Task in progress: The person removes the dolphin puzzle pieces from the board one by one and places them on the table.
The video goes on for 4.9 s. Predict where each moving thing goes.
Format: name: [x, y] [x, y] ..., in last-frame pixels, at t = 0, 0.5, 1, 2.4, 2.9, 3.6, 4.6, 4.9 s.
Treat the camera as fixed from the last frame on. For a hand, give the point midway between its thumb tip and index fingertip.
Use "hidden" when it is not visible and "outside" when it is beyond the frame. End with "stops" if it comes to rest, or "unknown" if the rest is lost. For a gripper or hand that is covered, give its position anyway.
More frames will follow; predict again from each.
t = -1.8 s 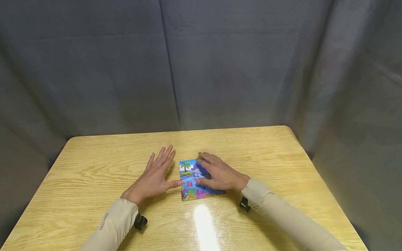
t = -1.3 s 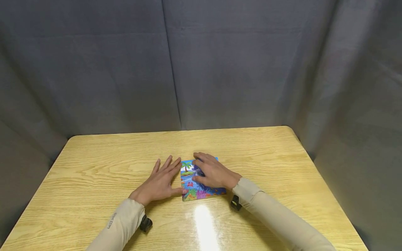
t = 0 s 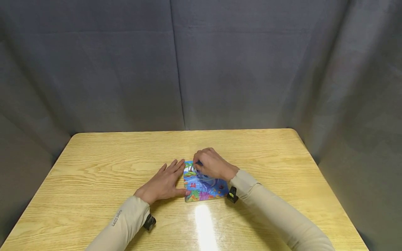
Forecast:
palm tree puzzle piece: [192, 168] [192, 168] [192, 167] [231, 159] [232, 158] stops
right hand: [195, 164] [193, 170] [196, 162] [227, 155] [215, 161] [207, 165] [204, 165] [206, 168]

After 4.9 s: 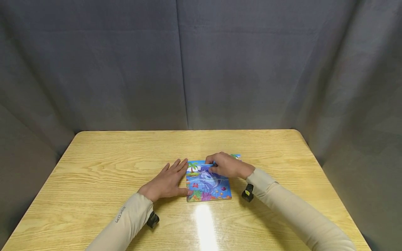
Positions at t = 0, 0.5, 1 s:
dolphin head puzzle piece: [207, 168] [211, 162] [233, 152]
right hand: [209, 168] [212, 159] [233, 149]

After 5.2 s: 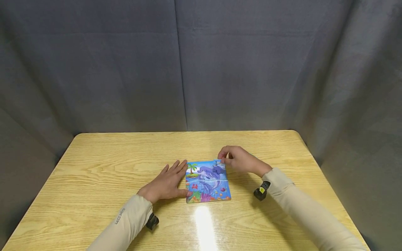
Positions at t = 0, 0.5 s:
sky and dolphin back puzzle piece: [219, 165] [244, 155]
right hand: [220, 159] [241, 150]

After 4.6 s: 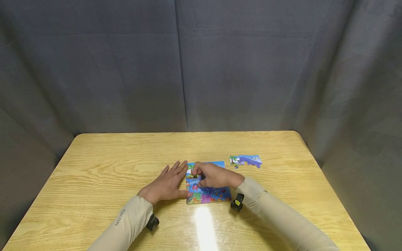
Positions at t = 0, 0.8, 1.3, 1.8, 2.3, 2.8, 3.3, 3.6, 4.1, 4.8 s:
island shore and water puzzle piece: [195, 180] [206, 173] [231, 171] [237, 174] stops
right hand: [197, 179] [208, 169] [230, 167] [236, 168] [237, 168] [236, 167] [224, 169] [215, 172] [209, 177] [207, 176]

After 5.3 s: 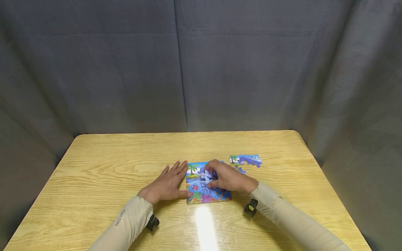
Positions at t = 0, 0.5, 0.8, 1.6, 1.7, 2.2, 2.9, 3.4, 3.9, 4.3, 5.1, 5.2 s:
dolphin body puzzle piece: [207, 176] [209, 172] [226, 171] [246, 171] [246, 170] [248, 171] [247, 172] hidden hidden hidden hidden hidden
right hand: [205, 175] [211, 167] [223, 163] [244, 163] [245, 163] [246, 163] [245, 162] [231, 166] [220, 175] [220, 176] [221, 174] [222, 173]

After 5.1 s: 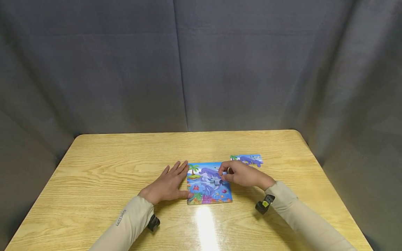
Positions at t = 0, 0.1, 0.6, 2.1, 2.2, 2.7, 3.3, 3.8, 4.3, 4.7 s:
blue water puzzle piece: [219, 178] [220, 177] [246, 170] [262, 172] stops
right hand: [221, 174] [223, 173] [242, 166] [257, 166] [255, 166] [232, 172] [208, 180] [201, 188] [200, 191] [201, 184]

